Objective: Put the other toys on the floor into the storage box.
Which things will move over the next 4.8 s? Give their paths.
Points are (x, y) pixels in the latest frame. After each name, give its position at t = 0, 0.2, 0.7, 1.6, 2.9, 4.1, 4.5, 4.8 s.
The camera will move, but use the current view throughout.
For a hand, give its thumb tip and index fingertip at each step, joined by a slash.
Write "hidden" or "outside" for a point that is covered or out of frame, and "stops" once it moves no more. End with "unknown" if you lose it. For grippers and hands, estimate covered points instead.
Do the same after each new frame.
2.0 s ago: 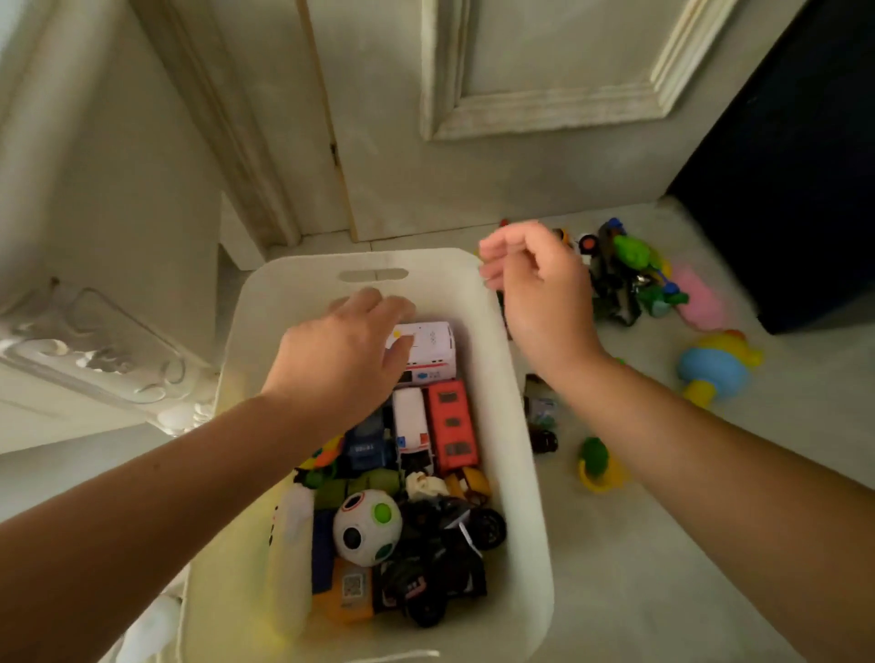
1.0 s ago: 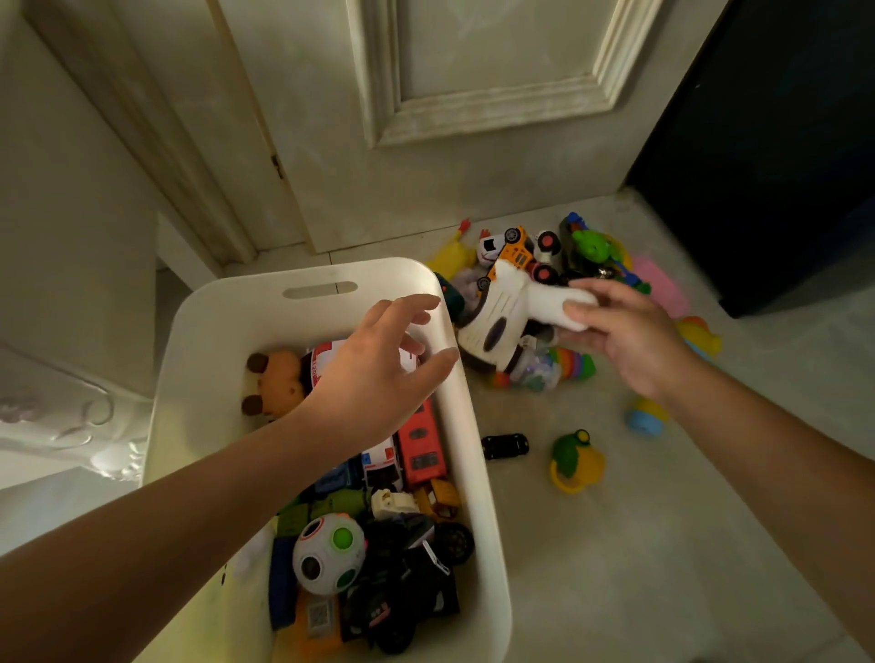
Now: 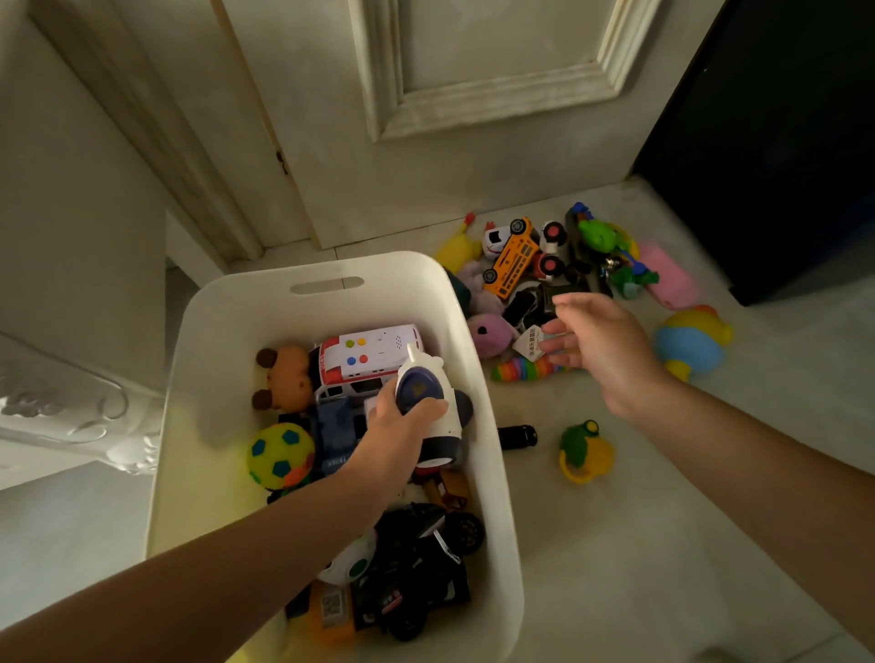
white bubble gun: (429, 406) (425, 405) (369, 390) hidden (279, 365) stops
yellow and blue duck rattle: (690, 343) (690, 343) (690, 343) (690, 343) (399, 391) (404, 398) stops
orange toy school bus: (511, 260) (511, 260) (511, 260) (511, 260) (511, 260) (514, 240) (502, 193) (403, 244)
left hand: (443, 399)/(420, 374) (447, 404)/(428, 370) (352, 380)/(362, 359) (373, 315)/(367, 264) (404, 371)/(384, 337) (391, 328)/(396, 293) (391, 311)/(395, 279) (332, 276)/(349, 254)
right hand: (565, 307)/(555, 301) (600, 328)/(593, 320) (619, 374)/(618, 362) (599, 387)/(606, 363) (437, 451)/(417, 448) (477, 262)/(488, 249) (501, 221)/(493, 208) (426, 335)/(415, 300)

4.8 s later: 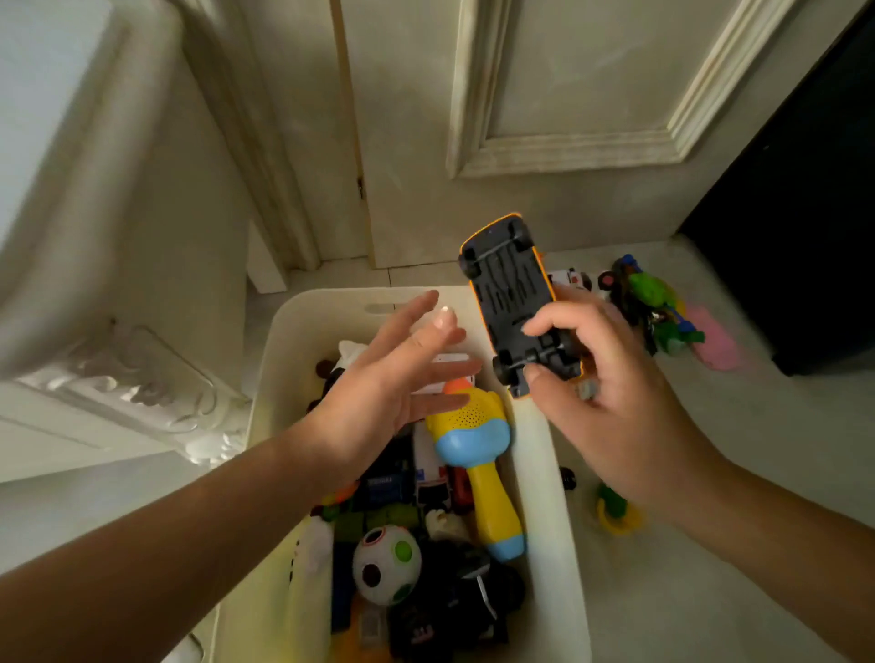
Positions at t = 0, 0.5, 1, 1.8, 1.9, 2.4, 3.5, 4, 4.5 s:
orange toy school bus: (517, 301) (395, 489) (385, 508) (382, 516) (386, 517) (386, 515) (389, 496) stops
white toy police car: (569, 280) (569, 280) (569, 280) (569, 280) (569, 280) (569, 280) (552, 288) (537, 292) (502, 220)
white puzzle ball with colored holes: (387, 565) (387, 565) (387, 565) (376, 597) (375, 600) (370, 605) hidden hidden hidden
left hand: (442, 320)/(439, 295) (363, 439)/(380, 414) (344, 481)/(368, 440) (386, 561)/(384, 447) (399, 572)/(387, 441) (394, 555)/(382, 434) (499, 260)/(516, 251) (490, 269)/(498, 248) (529, 257)/(513, 213)
right hand: (523, 387)/(516, 352) (414, 538)/(370, 526) (409, 520)/(382, 462) (396, 524)/(370, 484) (393, 527)/(375, 491) (382, 532)/(369, 477) (569, 296)/(560, 269) (544, 307)/(540, 266) (524, 195)/(518, 195)

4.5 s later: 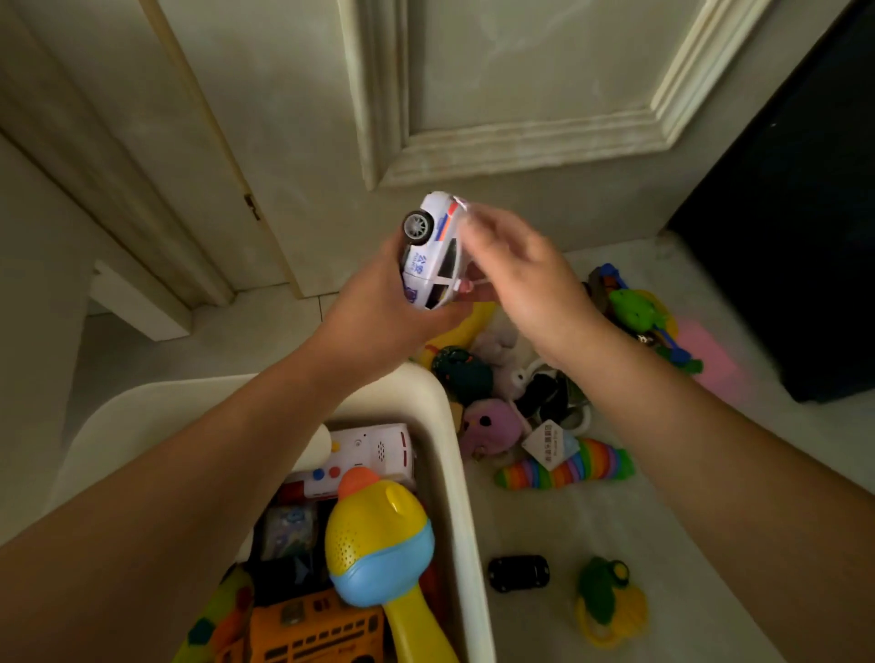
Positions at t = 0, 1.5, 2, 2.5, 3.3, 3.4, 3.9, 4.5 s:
white toy police car: (435, 252) (333, 637) outside outside outside outside stops
dark teal bead puzzle toy: (462, 373) outside outside outside outside outside outside outside
left hand: (473, 306)/(448, 241) outside/(325, 586) outside outside outside outside outside (341, 662)/outside
right hand: (459, 219)/(454, 216) outside/(354, 574) outside outside/(289, 660) outside outside/(280, 634) (585, 645)/(580, 555) (529, 629)/(513, 542)

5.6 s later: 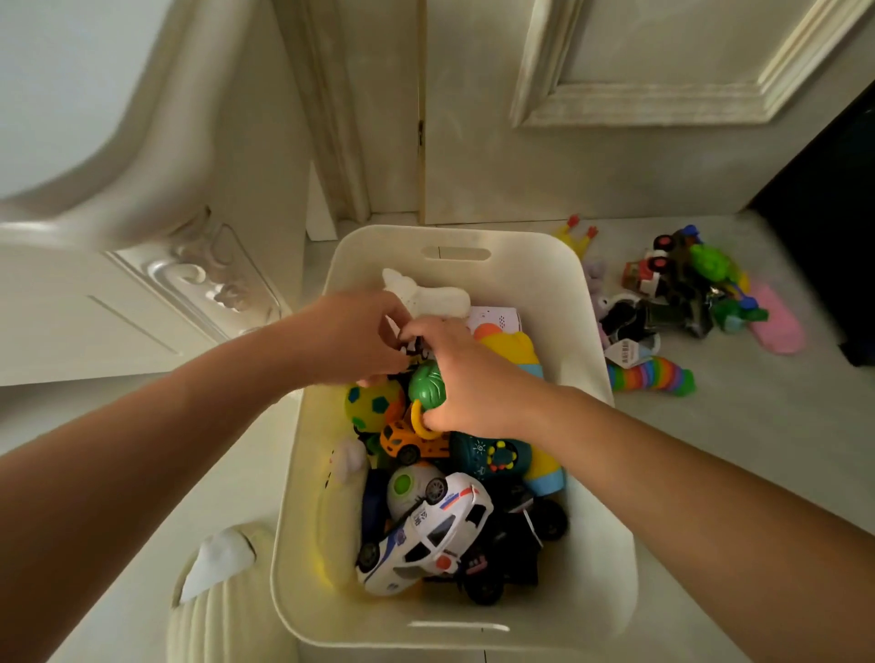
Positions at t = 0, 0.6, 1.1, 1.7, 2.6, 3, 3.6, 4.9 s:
green and yellow ring rattle: (428, 396) (424, 391) (443, 386) stops
small black toy car: (414, 347) (387, 395) (368, 429) (368, 429) (368, 429) (368, 429) hidden hidden
rainbow slug toy: (652, 376) (652, 376) (652, 376) (639, 368) (551, 273) (516, 276) (423, 361) (386, 447)
round purple toy with tag: (602, 331) (602, 331) (602, 331) (602, 331) (602, 331) (619, 320) (523, 278) hidden
left hand: (405, 357)/(416, 334) (377, 436)/(367, 416) (605, 286)/(628, 274) (621, 275)/(655, 253) (570, 238)/(572, 252) (547, 242)/(543, 257) (461, 290)/(457, 282) (618, 257)/(644, 229)
right hand: (427, 414)/(403, 339) (437, 382)/(405, 357) (663, 338)/(652, 306) (632, 376)/(634, 344) (649, 324)/(664, 293) (586, 334)/(597, 321) (521, 330)/(508, 300) (656, 341)/(650, 296)

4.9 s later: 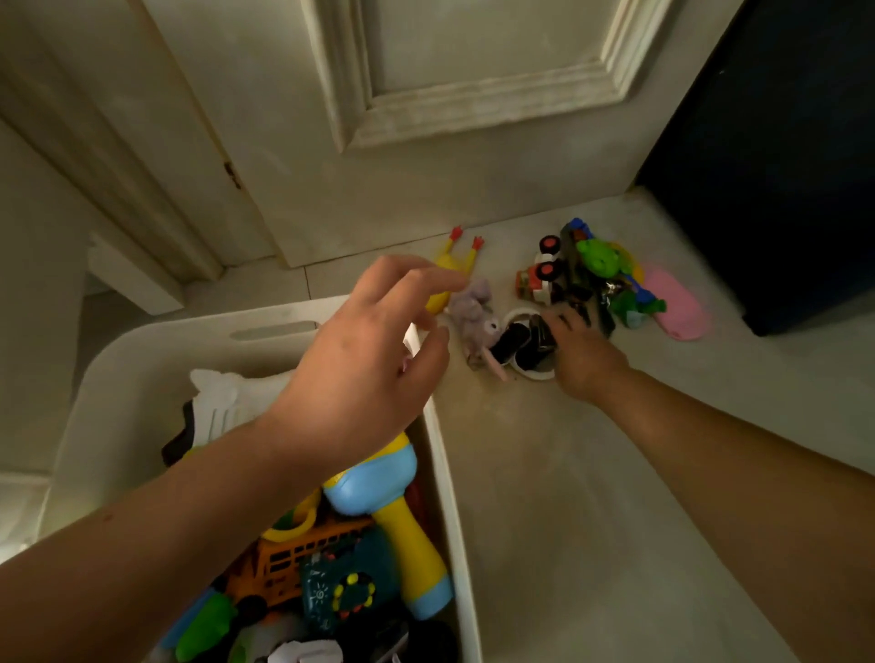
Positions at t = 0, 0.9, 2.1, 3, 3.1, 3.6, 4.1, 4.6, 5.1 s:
green and orange toy gun: (581, 290) (488, 347) (257, 576) (437, 584) (443, 581) (436, 559) (443, 546) stops
lilac plush rabbit with white rings and black toy: (481, 328) (481, 328) (481, 328) (481, 328) (481, 328) (481, 328) (487, 333) (483, 322) (484, 351)
left hand: (439, 328)/(467, 284) (443, 270)/(493, 325) (233, 544)/(192, 572) (435, 602)/(413, 464) (446, 609)/(417, 461) (413, 598)/(404, 444) (364, 384)/(379, 351) (374, 360)/(390, 327) (354, 371)/(371, 336)
right hand: (560, 360)/(547, 310) (536, 362)/(567, 315) outside/(229, 550) (381, 519)/(396, 468) (386, 516)/(407, 468) (371, 529)/(384, 485) (544, 379)/(556, 352) (465, 372)/(504, 308) (499, 369)/(512, 359)

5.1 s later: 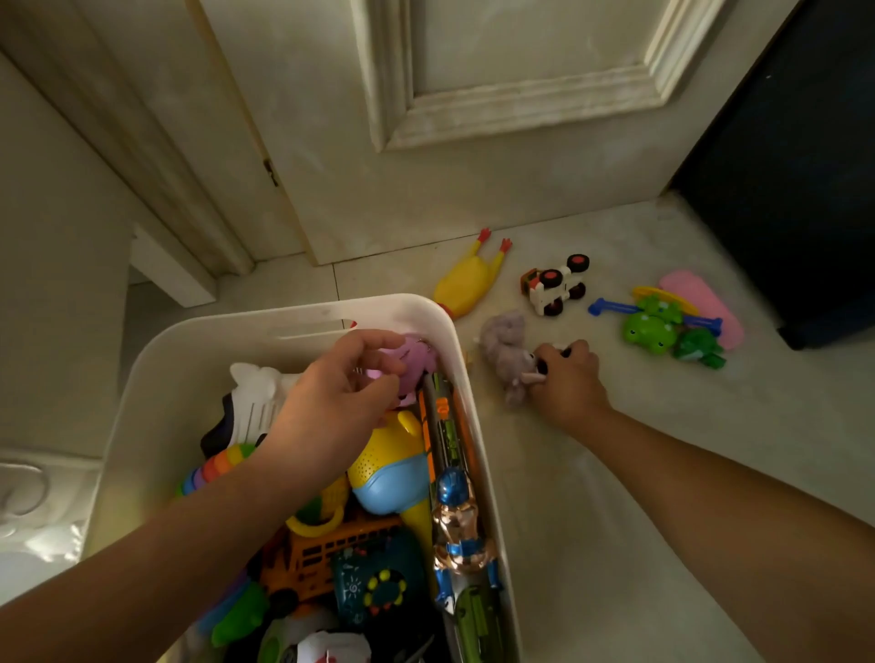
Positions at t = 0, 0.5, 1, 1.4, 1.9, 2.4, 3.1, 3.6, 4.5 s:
green and orange toy gun: (459, 519) (459, 519) (459, 519) (459, 519) (459, 519) (460, 607) (407, 548) (416, 538) (393, 505)
lilac plush rabbit with white rings and black toy: (511, 355) (530, 311) (248, 460) (233, 539) (266, 571) (293, 573) (248, 560) (289, 506) (325, 548)
left hand: (390, 374)/(409, 340) (452, 417)/(436, 263) (259, 478)/(236, 482) (226, 548)/(215, 478) (287, 630)/(239, 527) (343, 617)/(295, 498) outside/(363, 547) outside/(384, 515) (522, 260)/(532, 222)
right hand: (526, 374)/(540, 365) (578, 325)/(574, 306) (274, 534)/(293, 458) (275, 523)/(286, 475) (322, 522)/(296, 455) (381, 536)/(359, 458) (423, 555)/(392, 461) (429, 529)/(395, 434) (534, 303)/(542, 251)

